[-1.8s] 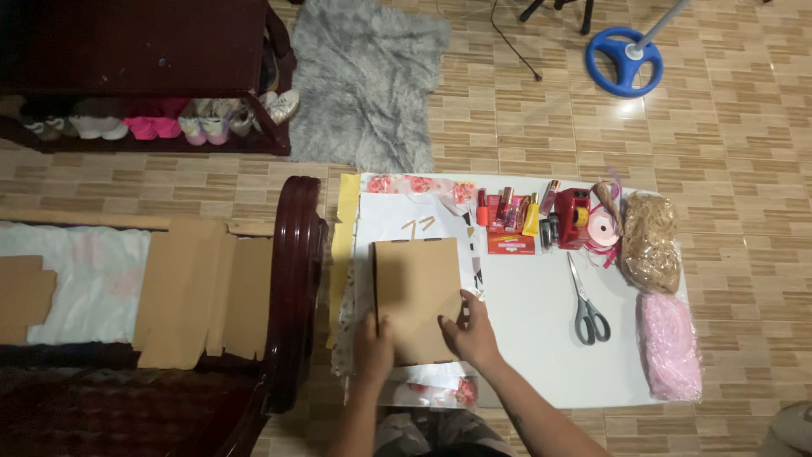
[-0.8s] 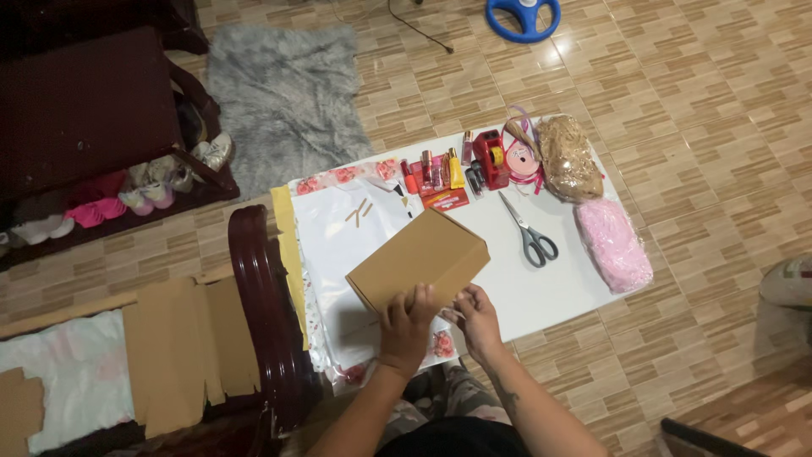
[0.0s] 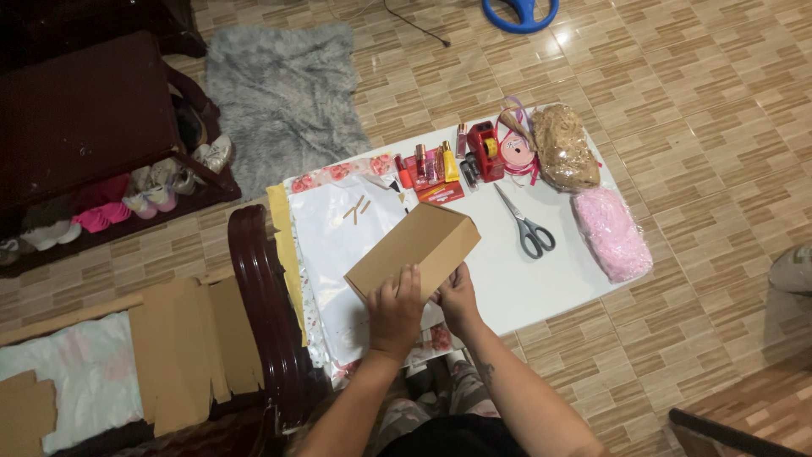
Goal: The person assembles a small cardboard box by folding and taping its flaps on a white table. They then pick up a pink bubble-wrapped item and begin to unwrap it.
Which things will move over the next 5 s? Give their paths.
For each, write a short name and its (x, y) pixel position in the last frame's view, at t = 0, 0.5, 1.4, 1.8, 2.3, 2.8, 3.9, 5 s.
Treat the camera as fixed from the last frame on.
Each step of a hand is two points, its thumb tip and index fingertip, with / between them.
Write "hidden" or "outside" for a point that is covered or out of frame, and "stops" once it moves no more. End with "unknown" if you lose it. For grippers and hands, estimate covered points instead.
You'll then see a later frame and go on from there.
brown cardboard box: (412, 258) (414, 261) (416, 257) (394, 243) (390, 242) (387, 240) (402, 242) (402, 242)
plastic bag of pink shredded filler: (612, 235) (612, 235) (612, 235) (612, 235) (612, 235) (612, 235) (600, 224) (503, 246)
left hand: (424, 296)/(414, 266) (425, 298)/(414, 269) (416, 283)/(417, 282) (331, 212)/(331, 212) (318, 202)/(289, 170) (415, 270)/(404, 233) (487, 248)/(469, 226) (451, 245)/(431, 230)
right hand: (434, 273)/(441, 261) (434, 278)/(441, 260) (447, 279)/(464, 267) (452, 285)/(466, 275) (449, 285)/(469, 271) (449, 288)/(447, 267) (597, 237)/(635, 202) (527, 248)/(515, 234)

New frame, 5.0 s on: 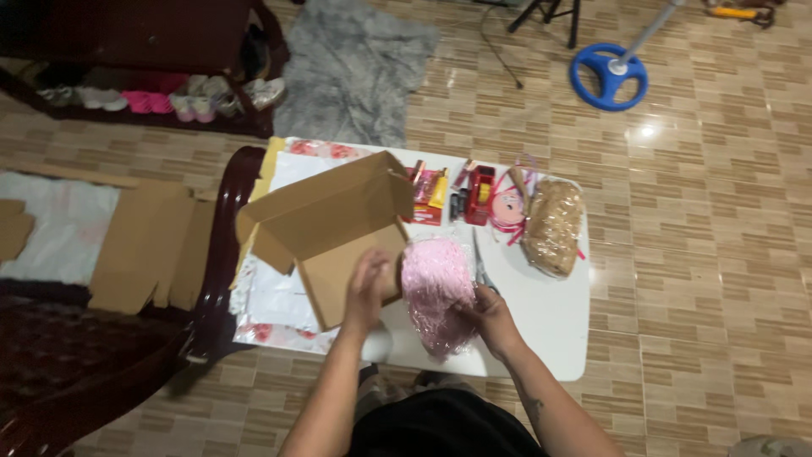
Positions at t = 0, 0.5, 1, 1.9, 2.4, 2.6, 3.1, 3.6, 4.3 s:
plastic bag of pink shredded filler: (439, 294) (443, 294) (463, 282) (470, 298) (467, 307) (463, 308) (453, 303) (454, 306) (453, 312)
left hand: (385, 269)/(377, 247) (406, 259)/(407, 254) (439, 273)/(449, 276) (475, 319)/(465, 304) (446, 310)/(441, 298) (435, 307)/(430, 308) (448, 344)/(444, 326) (443, 322)/(445, 319) (438, 314)/(439, 310)
right hand: (457, 308)/(455, 289) (467, 307)/(466, 292) (485, 296)/(501, 277) (480, 331)/(476, 325) (469, 360)/(469, 358) (464, 364)/(467, 360) (452, 336)/(455, 334) (454, 333)/(455, 334) (455, 339)/(459, 342)

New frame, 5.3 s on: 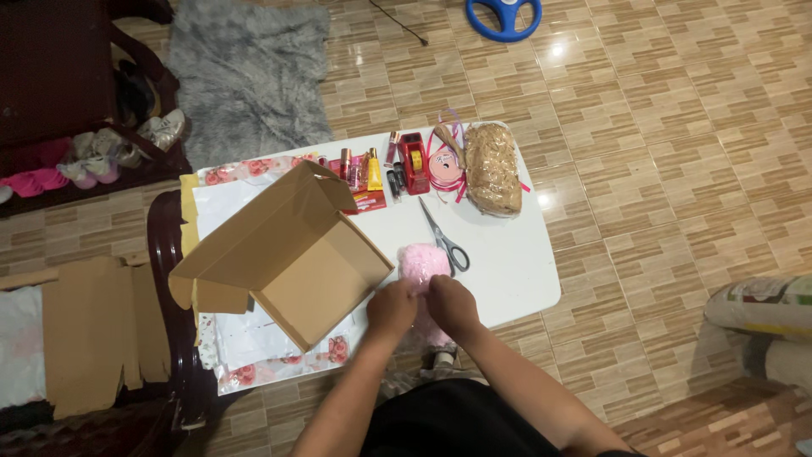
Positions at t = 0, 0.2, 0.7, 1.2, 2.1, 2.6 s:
left hand: (415, 291)/(408, 293) (412, 284)/(411, 285) (416, 282)/(410, 280) (402, 279)/(403, 282) (424, 279)/(421, 272) (411, 267)/(409, 264)
right hand: (426, 292)/(433, 289) (428, 289)/(430, 291) (435, 282)/(438, 284) (443, 282)/(449, 287) (431, 276)/(436, 276) (437, 267)/(440, 269)

